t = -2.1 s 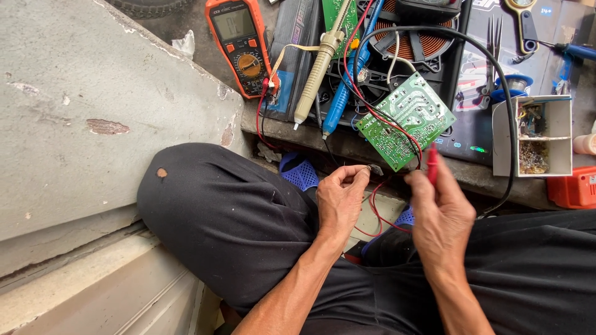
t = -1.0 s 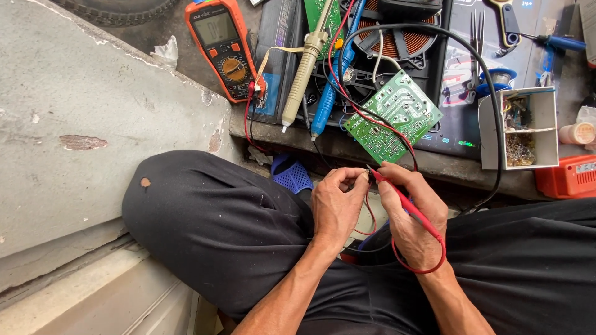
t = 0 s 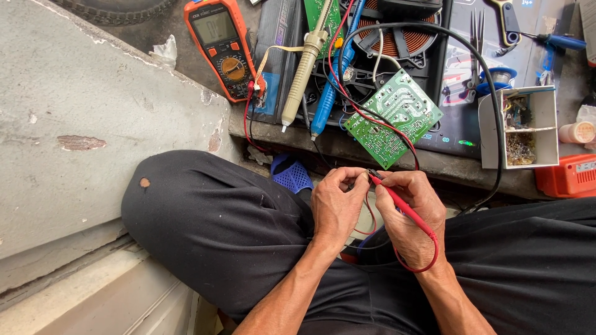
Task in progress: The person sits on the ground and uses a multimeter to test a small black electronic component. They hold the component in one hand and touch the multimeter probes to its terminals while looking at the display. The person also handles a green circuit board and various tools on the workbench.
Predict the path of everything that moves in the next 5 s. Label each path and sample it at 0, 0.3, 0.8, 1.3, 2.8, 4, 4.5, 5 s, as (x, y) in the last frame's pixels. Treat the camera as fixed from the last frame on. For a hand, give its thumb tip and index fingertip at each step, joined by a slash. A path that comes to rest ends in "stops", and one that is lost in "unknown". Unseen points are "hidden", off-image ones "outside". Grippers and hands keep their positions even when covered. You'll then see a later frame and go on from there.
red multimeter probe: (403, 206) (403, 206) (401, 204) (402, 201) (397, 197) (398, 198) (413, 197) (409, 193)
small black electronic component: (373, 174) (374, 174) (373, 171) (371, 171) (372, 166) (373, 167) (359, 155) (360, 156)
left hand: (366, 177)/(367, 174) (365, 177)/(367, 174) (362, 178)/(366, 174) (356, 173)/(359, 171) (363, 170)/(365, 171) (365, 171)/(367, 173) (360, 162)/(360, 166) (363, 164)/(361, 163)
right hand: (380, 187)/(385, 184) (380, 187)/(385, 184) (379, 186)/(381, 185) (386, 183)/(387, 185) (378, 179)/(380, 181) (379, 181)/(381, 180) (390, 179)/(393, 180) (384, 175)/(388, 175)

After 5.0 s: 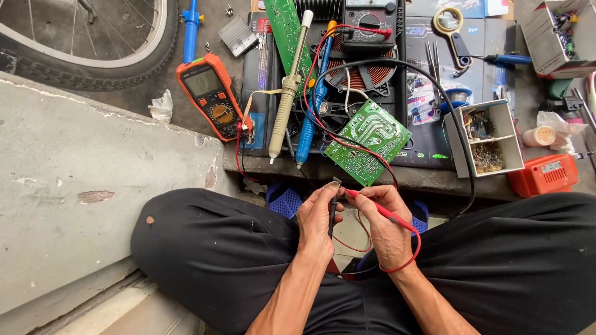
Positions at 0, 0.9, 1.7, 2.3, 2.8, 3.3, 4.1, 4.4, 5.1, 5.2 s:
small black electronic component: (337, 181) (337, 186) (337, 182) (338, 181) (338, 181) (340, 181) (347, 184) stops

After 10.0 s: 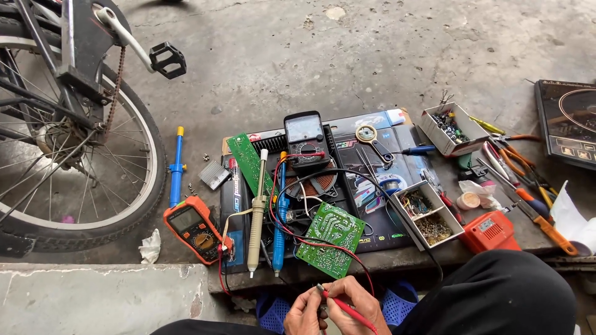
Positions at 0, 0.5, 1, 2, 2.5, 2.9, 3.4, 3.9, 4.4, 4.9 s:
red multimeter probe: (350, 311) (350, 310) (362, 301) (364, 303) (365, 304) (361, 301) (362, 297) (363, 303) stops
small black electronic component: (320, 288) (319, 287) (330, 275) (329, 277) (328, 277) (331, 274) (333, 274) (332, 276) (332, 277) (328, 273)
left hand: (320, 288)/(325, 290) (318, 288)/(322, 289) (326, 276)/(328, 277) (324, 277)/(328, 277) (324, 276)/(328, 276) (325, 278)/(330, 276) (325, 276)/(330, 276) (325, 280)/(329, 278) stops
right hand: (328, 299)/(328, 299) (328, 297)/(329, 300) (340, 286)/(339, 287) (342, 289)/(340, 287) (342, 290)/(341, 288) (340, 289)/(339, 287) (341, 284)/(339, 277) (341, 293)/(339, 290) (341, 287)/(341, 287) (338, 289)/(341, 289)

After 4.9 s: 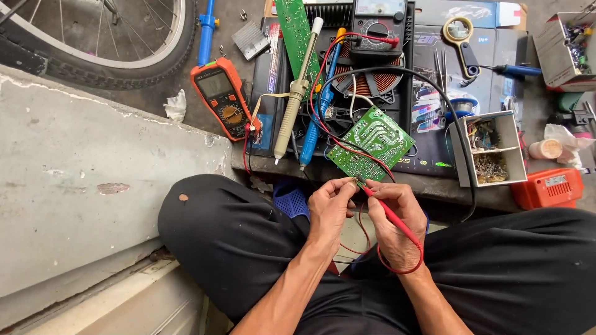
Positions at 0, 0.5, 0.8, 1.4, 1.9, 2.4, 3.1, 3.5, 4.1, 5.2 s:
right hand: (369, 196)/(373, 197) (364, 196)/(369, 194) (363, 196)/(368, 193) (363, 196)/(368, 194) (363, 197)/(367, 194) (367, 198)/(367, 196) (372, 196)/(371, 193) (369, 192)/(373, 193) (371, 193)/(375, 193) (368, 181)/(363, 173)

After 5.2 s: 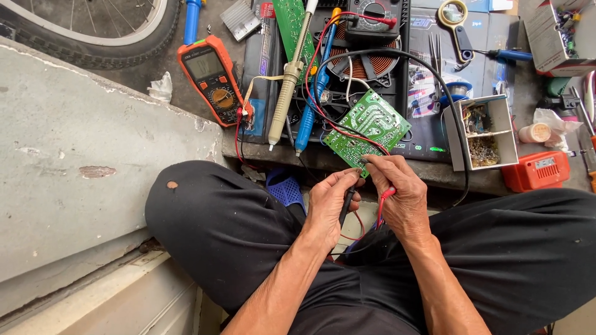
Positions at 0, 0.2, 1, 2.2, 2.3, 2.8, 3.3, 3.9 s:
red multimeter probe: (386, 195) (386, 195) (384, 197) (402, 195) stops
small black electronic component: (364, 160) (363, 162) (360, 165) (356, 169) stops
right hand: (368, 164)/(363, 156) (368, 165)/(363, 156) (364, 169)/(358, 159) (369, 180)/(377, 175) (369, 180)/(376, 176) (368, 180)/(375, 176) (367, 181)/(375, 176) (370, 180)/(368, 178)

